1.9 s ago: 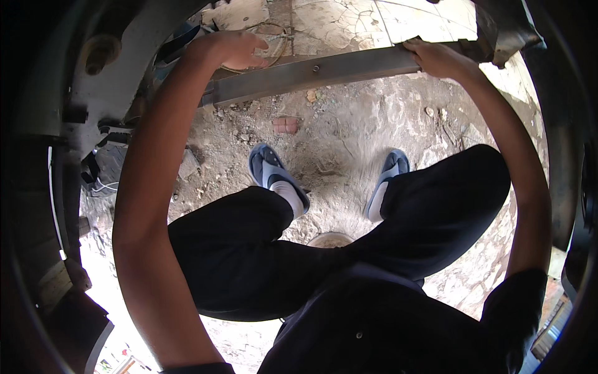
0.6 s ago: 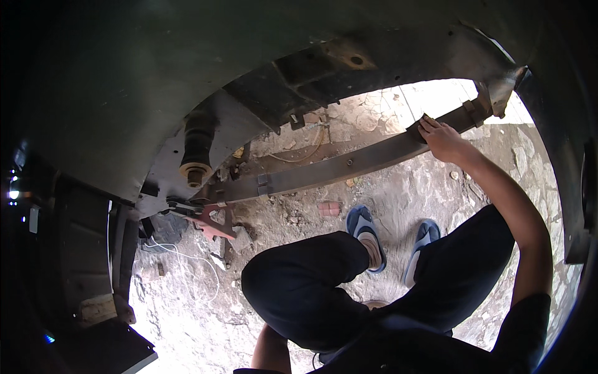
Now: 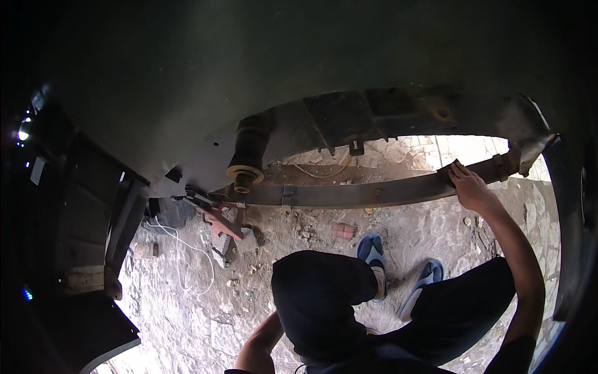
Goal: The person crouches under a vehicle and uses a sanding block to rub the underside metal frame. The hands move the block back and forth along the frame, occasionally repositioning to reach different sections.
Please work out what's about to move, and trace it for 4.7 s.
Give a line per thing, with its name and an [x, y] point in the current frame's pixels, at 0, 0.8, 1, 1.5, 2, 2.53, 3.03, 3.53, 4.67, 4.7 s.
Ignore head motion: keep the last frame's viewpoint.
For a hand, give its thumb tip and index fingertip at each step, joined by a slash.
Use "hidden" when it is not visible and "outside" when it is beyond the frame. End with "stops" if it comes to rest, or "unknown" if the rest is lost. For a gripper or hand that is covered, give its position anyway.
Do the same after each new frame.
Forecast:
dark folded sandpaper: [449, 174] [452, 176] [454, 173] [455, 175] [452, 172] [418, 182] [454, 186] [460, 176] stops
wire brush: hidden hidden hidden [322, 280] [320, 237] [366, 253] stops
left hand: [311, 296]/[312, 288] [318, 290]/[319, 282] [316, 290]/[317, 286] [312, 279]/[318, 273] [298, 232]/[310, 221] [378, 244]/[390, 231] [408, 211]/[416, 202] [386, 190]/[387, 176] [381, 196]/[377, 174] [380, 197]/[376, 176]
right hand: [460, 187]/[452, 171] [463, 190]/[454, 171] [461, 191]/[454, 172] [466, 186]/[456, 171] [460, 186]/[451, 166] [433, 194]/[417, 177] [466, 199]/[456, 179] [458, 192]/[460, 169] [461, 183]/[465, 168] [460, 184]/[464, 168]

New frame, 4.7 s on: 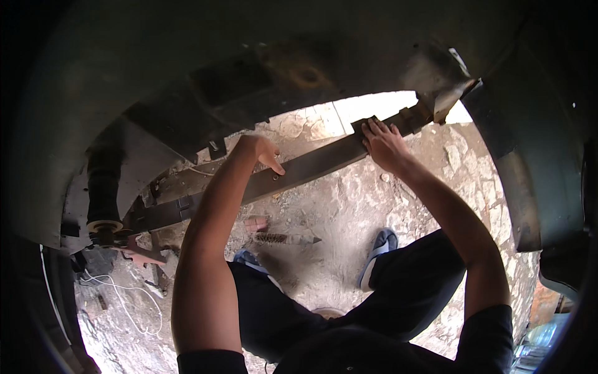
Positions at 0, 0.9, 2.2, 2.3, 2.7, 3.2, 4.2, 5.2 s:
right hand: [364, 141]/[366, 125] [370, 147]/[367, 130] [369, 147]/[366, 131] [372, 147]/[368, 130] [376, 148]/[373, 132] [369, 152]/[362, 124] [368, 150]/[368, 118] [374, 140]/[363, 118]

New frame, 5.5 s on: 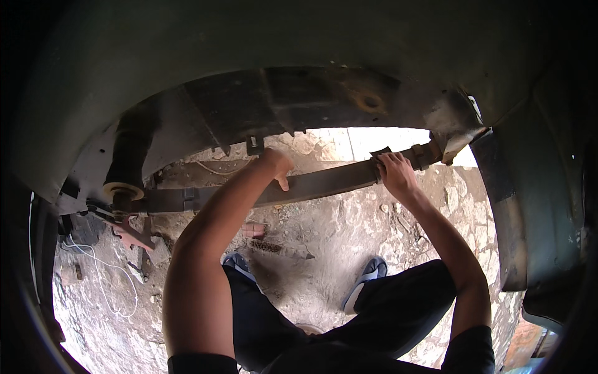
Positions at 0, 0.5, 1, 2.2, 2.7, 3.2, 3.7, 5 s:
dark folded sandpaper: [382, 159] [387, 162] [389, 158] [390, 158] [386, 160] [388, 163] [391, 164] [387, 170]
right hand: [379, 165]/[380, 158] [384, 174]/[385, 165] [387, 173]/[387, 161] [381, 194]/[386, 159] [375, 193]/[382, 164] [378, 194]/[385, 164] [380, 188]/[386, 165] [379, 201]/[386, 171]

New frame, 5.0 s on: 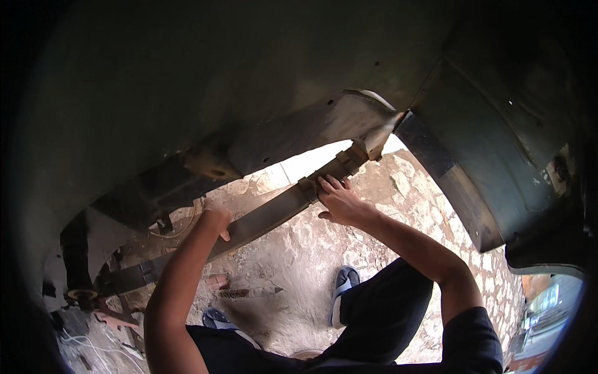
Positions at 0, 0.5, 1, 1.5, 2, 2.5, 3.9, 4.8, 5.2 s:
dark folded sandpaper: [320, 185] [317, 181] [313, 178] [317, 180] [316, 180] [326, 176] [319, 177] [320, 175] [304, 189]
right hand: [322, 217]/[318, 186] [317, 215]/[313, 180] [315, 214]/[312, 186] [320, 213]/[320, 192] [319, 212]/[318, 190] [333, 214]/[323, 179] [326, 212]/[318, 181] [338, 189]/[321, 181] [316, 202]/[302, 190]

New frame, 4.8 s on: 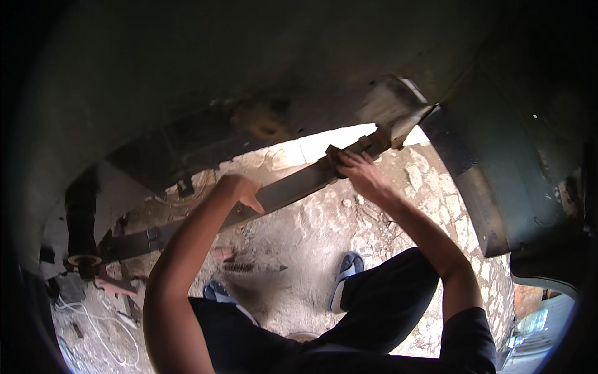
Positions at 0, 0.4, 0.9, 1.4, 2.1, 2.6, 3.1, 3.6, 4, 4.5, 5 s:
dark folded sandpaper: [336, 158] [320, 170] [319, 174] [314, 176] [312, 170] [314, 175] [316, 175] [318, 179] [319, 177] [311, 170] [307, 174]
left hand: [259, 215]/[258, 191] [316, 193]/[316, 162] [326, 198]/[312, 168] [340, 194]/[317, 169] [334, 193]/[312, 159] [337, 199]/[318, 170] [337, 201]/[318, 171] [339, 198]/[321, 182] [339, 187]/[318, 171] [322, 181]/[313, 160] [317, 188]/[312, 170]
right hand: [353, 175]/[337, 165] [330, 185]/[318, 171] [330, 179]/[324, 170] [330, 164]/[327, 155] [336, 169]/[323, 158] [335, 171]/[323, 160] [337, 168]/[321, 157] [339, 171]/[323, 158] [331, 176]/[320, 158] [340, 171]/[322, 159] [331, 170]/[321, 161]

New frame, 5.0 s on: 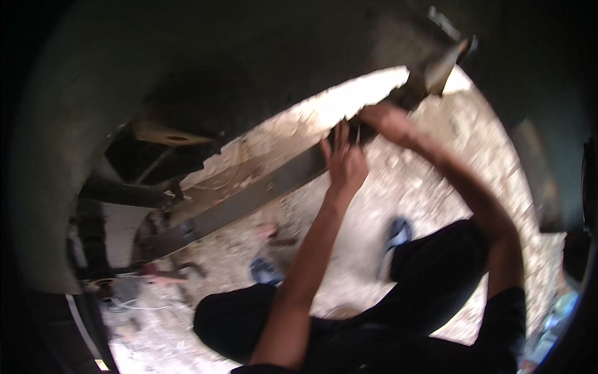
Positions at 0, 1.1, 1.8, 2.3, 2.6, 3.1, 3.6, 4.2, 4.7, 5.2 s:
dark folded sandpaper: [347, 134] [349, 136] [348, 132] [352, 133] [360, 134] [348, 132] [351, 130] [351, 130] [354, 134] [347, 128]
left hand: [359, 148]/[352, 128] [364, 148]/[357, 134] [355, 128]/[351, 125] [366, 144]/[356, 137] [388, 157]/[362, 135] [386, 159]/[354, 129] [378, 151]/[354, 129] [374, 141]/[357, 126] [376, 151]/[361, 138] [373, 149]/[352, 127]
right hand: [373, 126]/[360, 117] [382, 143]/[369, 121] [380, 141]/[363, 116] [379, 139]/[366, 114] [381, 140]/[367, 115] [382, 139]/[367, 120] [384, 139]/[369, 118] [386, 131]/[369, 117] stops

